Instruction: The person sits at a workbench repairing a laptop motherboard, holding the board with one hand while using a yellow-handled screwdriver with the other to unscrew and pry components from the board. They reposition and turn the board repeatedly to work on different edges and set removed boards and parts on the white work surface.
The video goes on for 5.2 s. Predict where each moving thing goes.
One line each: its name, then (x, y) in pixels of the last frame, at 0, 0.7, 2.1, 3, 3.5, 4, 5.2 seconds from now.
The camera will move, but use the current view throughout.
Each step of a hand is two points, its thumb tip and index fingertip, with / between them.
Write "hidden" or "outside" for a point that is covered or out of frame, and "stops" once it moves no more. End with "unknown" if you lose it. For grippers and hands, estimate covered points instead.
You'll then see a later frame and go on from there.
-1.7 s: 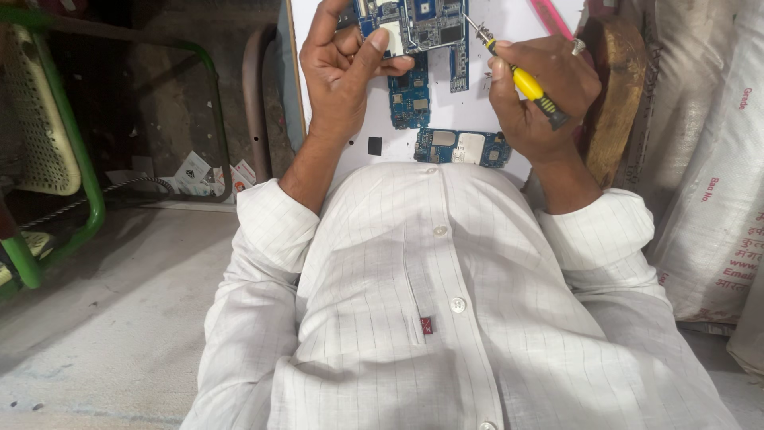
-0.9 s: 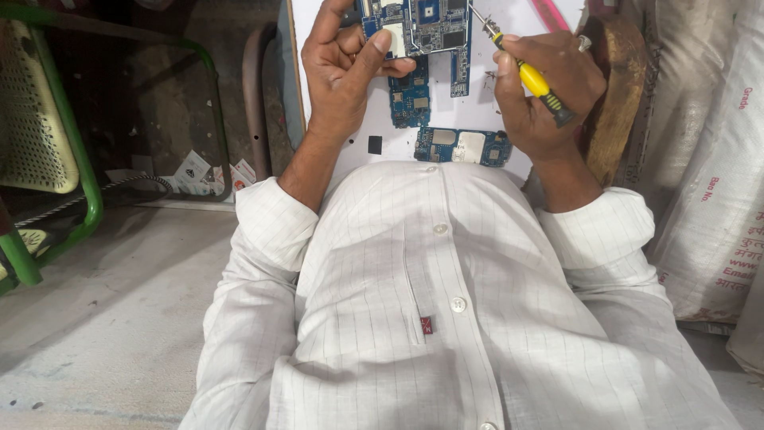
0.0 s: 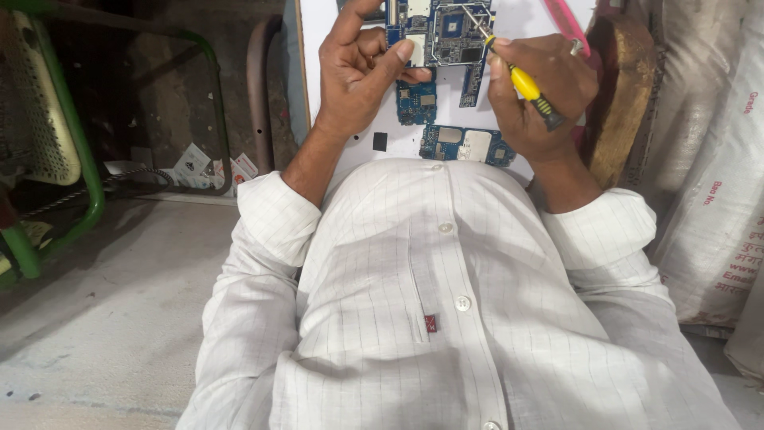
large blue motherboard: (442, 33) (443, 37) (440, 22) (455, 23) (457, 27) (453, 29) (455, 34)
yellow-handled screwdriver: (518, 75) (494, 84) (525, 56) (537, 51) (541, 56) (537, 68) (540, 67)
left hand: (405, 47)/outside (410, 52)/(399, 1) (402, 37)/outside (432, 64)/outside (431, 63)/(404, 2) (406, 28)/outside (405, 32)/outside
right hand: (497, 57)/(499, 44) (475, 67)/(477, 59) (502, 52)/(502, 36) (507, 51)/(512, 49) (509, 54)/(520, 49) (502, 64)/(512, 60) (505, 65)/(516, 60)

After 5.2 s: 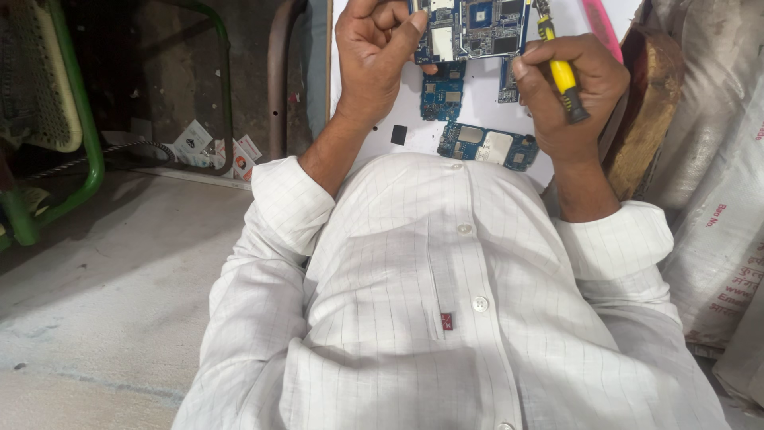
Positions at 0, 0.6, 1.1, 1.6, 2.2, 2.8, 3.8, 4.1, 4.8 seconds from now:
large blue motherboard: (470, 26) (472, 26) (473, 28) (475, 27) (491, 20) (502, 18) (471, 31) (460, 34) (458, 34)
yellow-handled screwdriver: (559, 67) (561, 65) (564, 65) (566, 64) (580, 60) (584, 64) (559, 76) (547, 82) (547, 74)
left hand: (417, 21)/outside (396, 12)/outside (404, 18)/outside (404, 15)/(420, 16) (417, 20)/(431, 8) (424, 27)/(440, 15) (448, 47)/(440, 41) (457, 54)/(440, 45) (439, 34)/(439, 44)
right hand: (522, 62)/(533, 58) (522, 62)/(534, 60) (525, 60)/(536, 60) (526, 59)/(537, 59) (542, 52)/(554, 47) (547, 49)/(560, 49) (524, 70)/(535, 66) (510, 78)/(518, 73) (507, 70)/(520, 65)

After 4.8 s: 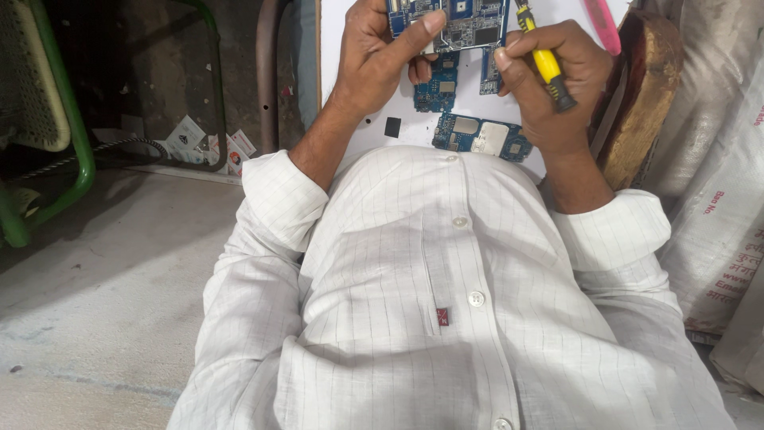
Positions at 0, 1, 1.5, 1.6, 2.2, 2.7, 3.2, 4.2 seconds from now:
left hand: (432, 20)/(432, 31) (429, 18)/(432, 24) (420, 16)/(433, 31) (420, 16)/(435, 30) (453, 42)/(436, 34) (448, 61)/(437, 22) (448, 61)/(432, 10) (443, 55)/outside
right hand: (502, 54)/(515, 49) (509, 57)/(519, 57) (501, 58)/(512, 53) (502, 57)/(513, 52) (499, 61)/(510, 57) (502, 57)/(514, 52) (501, 60)/(512, 55) (486, 64)/(503, 38)

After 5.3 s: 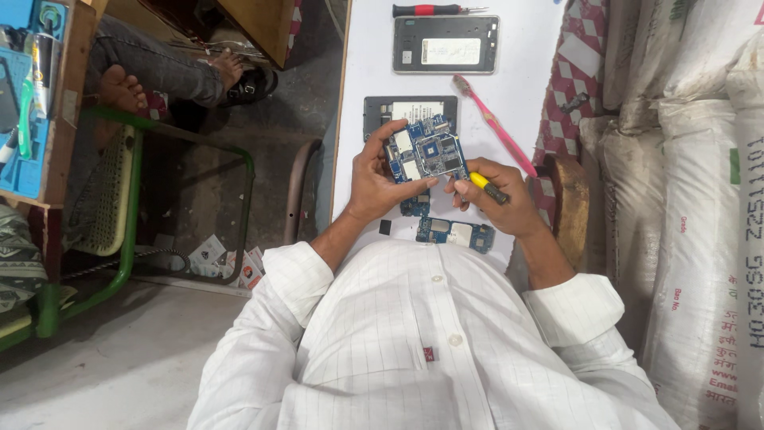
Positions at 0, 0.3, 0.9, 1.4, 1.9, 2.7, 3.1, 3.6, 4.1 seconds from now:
large blue motherboard: (425, 152) (423, 150) (425, 152) (431, 155) (438, 165) (438, 161) (437, 166) stops
yellow-handled screwdriver: (476, 178) (477, 179) (482, 188) (484, 187) (483, 187) (496, 193) stops
left hand: (432, 182)/(408, 121) (432, 181)/(404, 119) (434, 184)/(397, 121) (441, 186)/(399, 127) (443, 190)/(404, 146) (448, 196)/(408, 137) (447, 199)/(409, 142) (449, 198)/(405, 144) (448, 196)/(401, 148)
right hand: (460, 185)/(450, 179) (459, 185)/(451, 186) (462, 186)/(460, 197) (465, 186)/(460, 192) (461, 190)/(455, 186) (472, 194)/(466, 190) stops

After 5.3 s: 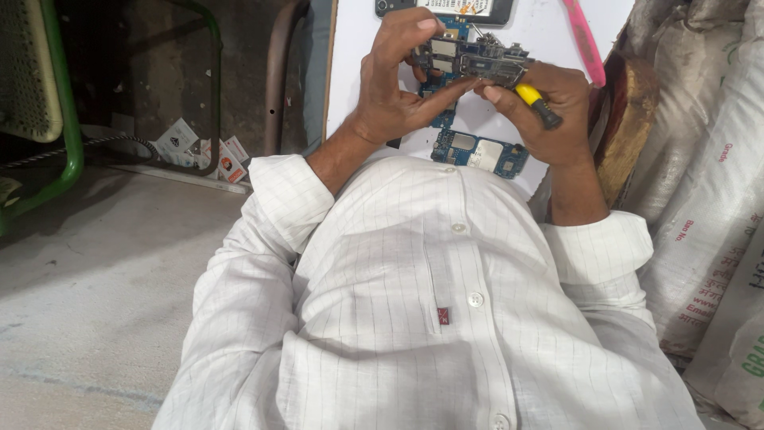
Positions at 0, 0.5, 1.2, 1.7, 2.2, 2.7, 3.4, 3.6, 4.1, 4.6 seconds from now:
large blue motherboard: (473, 60) (479, 46) (477, 50) (475, 51) (474, 50) (466, 42) (465, 48) (468, 50) (479, 56) (476, 56)
yellow-handled screwdriver: (525, 92) (543, 87) (541, 89) (538, 89) (538, 88) (583, 72) (583, 70) (572, 89) (511, 114) (514, 122)
left hand: (472, 88)/(428, 31) (469, 91)/(436, 5) (465, 106)/(438, 4) (462, 101)/(440, 6) (463, 102)/(441, 7) (461, 86)/(438, 11) (460, 96)/(434, 8) (464, 99)/(441, 16) (471, 108)/(450, 18) (466, 101)/(446, 21)
right hand: (489, 90)/(488, 82) (515, 82)/(508, 89) (515, 83)/(504, 92) (513, 84)/(501, 91) (513, 84)/(500, 91) (586, 85)/(578, 35) (564, 53)/(559, 41) (554, 78)/(564, 52) (489, 106)/(494, 92) (493, 111)/(491, 99)

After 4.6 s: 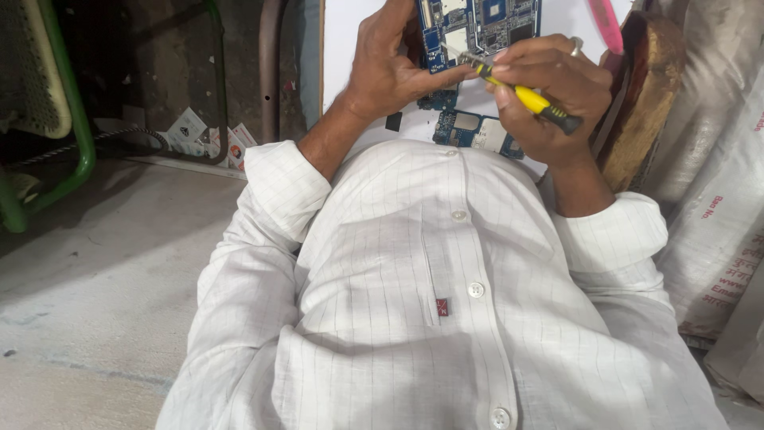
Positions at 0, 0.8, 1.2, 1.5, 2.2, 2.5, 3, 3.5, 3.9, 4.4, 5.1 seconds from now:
large blue motherboard: (481, 24) (474, 27) (465, 27) (468, 26) (473, 21) (488, 23) outside outside outside outside outside
yellow-handled screwdriver: (524, 94) (551, 75) (604, 45) (611, 59) (562, 42) (573, 32) (581, 14) (581, 10) (592, 11) (595, 14) (596, 7)
left hand: (473, 75)/outside (469, 82)/outside (462, 80)/outside (462, 81)/(439, 1) (462, 92)/outside (469, 105)/outside outside/(655, 418) (648, 373)/(759, 343) (613, 428)/outside (576, 68)/(596, 18) (578, 328)/(609, 312)
right hand: (501, 84)/(498, 71) (532, 65)/(532, 49) (582, 34)/(580, 17) (592, 42)/(592, 28) (534, 40)/(548, 21) (532, 46)/(557, 8) (539, 24)/outside (540, 21)/outside (551, 15)/outside (555, 18)/outside (555, 12)/outside

